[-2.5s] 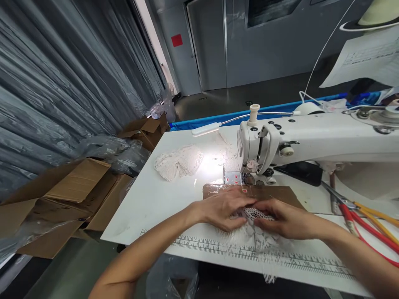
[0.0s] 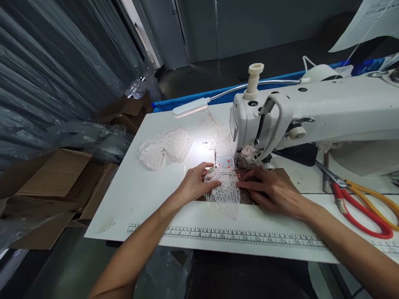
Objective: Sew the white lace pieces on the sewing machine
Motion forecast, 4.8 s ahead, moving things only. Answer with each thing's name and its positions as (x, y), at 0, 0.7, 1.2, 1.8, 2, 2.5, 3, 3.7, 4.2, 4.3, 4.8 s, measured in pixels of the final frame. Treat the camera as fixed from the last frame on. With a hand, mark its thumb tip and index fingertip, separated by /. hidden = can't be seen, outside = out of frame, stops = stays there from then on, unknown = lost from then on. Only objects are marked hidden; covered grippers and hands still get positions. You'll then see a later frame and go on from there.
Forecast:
white lace piece: (224, 191) (224, 191) (223, 192) (231, 192) (231, 191) (230, 188) (230, 182) (231, 178) (232, 177) (232, 175) (231, 171)
left hand: (223, 184)/(214, 168) (219, 182)/(215, 168) (219, 177)/(215, 166) (234, 192)/(233, 175) (234, 185)/(234, 170) (234, 183)/(235, 170) (233, 183)/(235, 169) (232, 182)/(236, 173) (235, 183)/(236, 175) (234, 183)/(236, 173) (233, 176)/(235, 165)
right hand: (251, 193)/(235, 186) (251, 195)/(235, 191) (249, 193)/(235, 191) (249, 194)/(233, 189) (248, 189)/(234, 182) (247, 188)/(235, 180) (248, 188)/(235, 180) (248, 188)/(235, 178) (247, 186)/(235, 177) (247, 184)/(235, 176) (251, 182)/(241, 171)

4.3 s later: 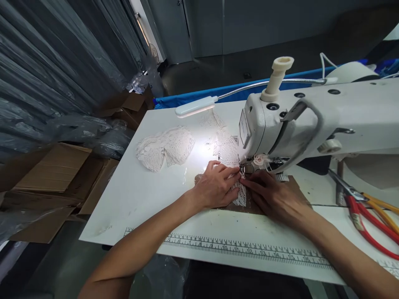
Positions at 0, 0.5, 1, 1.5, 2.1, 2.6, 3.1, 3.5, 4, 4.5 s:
white lace piece: (237, 181) (237, 176) (235, 170) (245, 173) (234, 171) (234, 169) (233, 170) (232, 163) (229, 160) (229, 159)
left hand: (239, 190)/(241, 178) (238, 183)/(241, 170) (237, 197)/(240, 192) (245, 196)/(245, 193) (238, 190)/(237, 190) (240, 193)/(239, 193) (240, 194)/(239, 194) (238, 202)/(237, 198) (237, 200)/(240, 188) (238, 198)/(241, 181)
right hand: (253, 192)/(240, 182) (258, 190)/(247, 177) (265, 182)/(253, 174) outside/(280, 298) (259, 184)/(248, 180) (257, 181)/(245, 173) (254, 184)/(243, 175) (255, 189)/(240, 183) (254, 184)/(241, 176) (255, 189)/(243, 180)

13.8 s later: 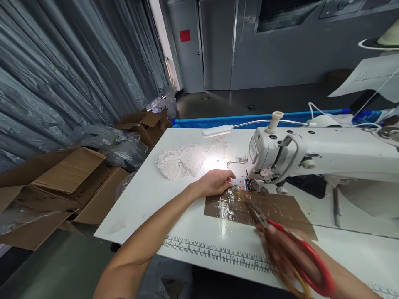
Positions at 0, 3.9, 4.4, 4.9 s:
white lace piece: (212, 158) (231, 192) (232, 193) (238, 179)
scissors with red and yellow handles: (274, 233) (334, 224) stops
left hand: (232, 185)/(233, 182) (224, 165)/(225, 169) (228, 180)/(232, 180) (245, 191)/(246, 184)

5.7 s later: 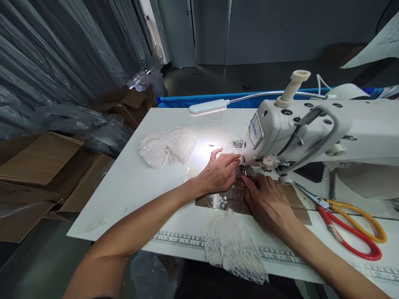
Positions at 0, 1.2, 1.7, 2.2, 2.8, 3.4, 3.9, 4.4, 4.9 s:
white lace piece: (234, 245) (238, 251) (231, 202) (226, 202) (222, 198) (221, 201) (220, 204) (228, 202) (235, 206)
left hand: (236, 172)/(241, 167) (249, 241)/(236, 217) (249, 212)/(244, 193) (236, 197)/(244, 201) (238, 189)/(235, 181) (240, 192)/(239, 178) (242, 197)/(243, 182) (245, 203)/(246, 206) (248, 218)/(244, 205)

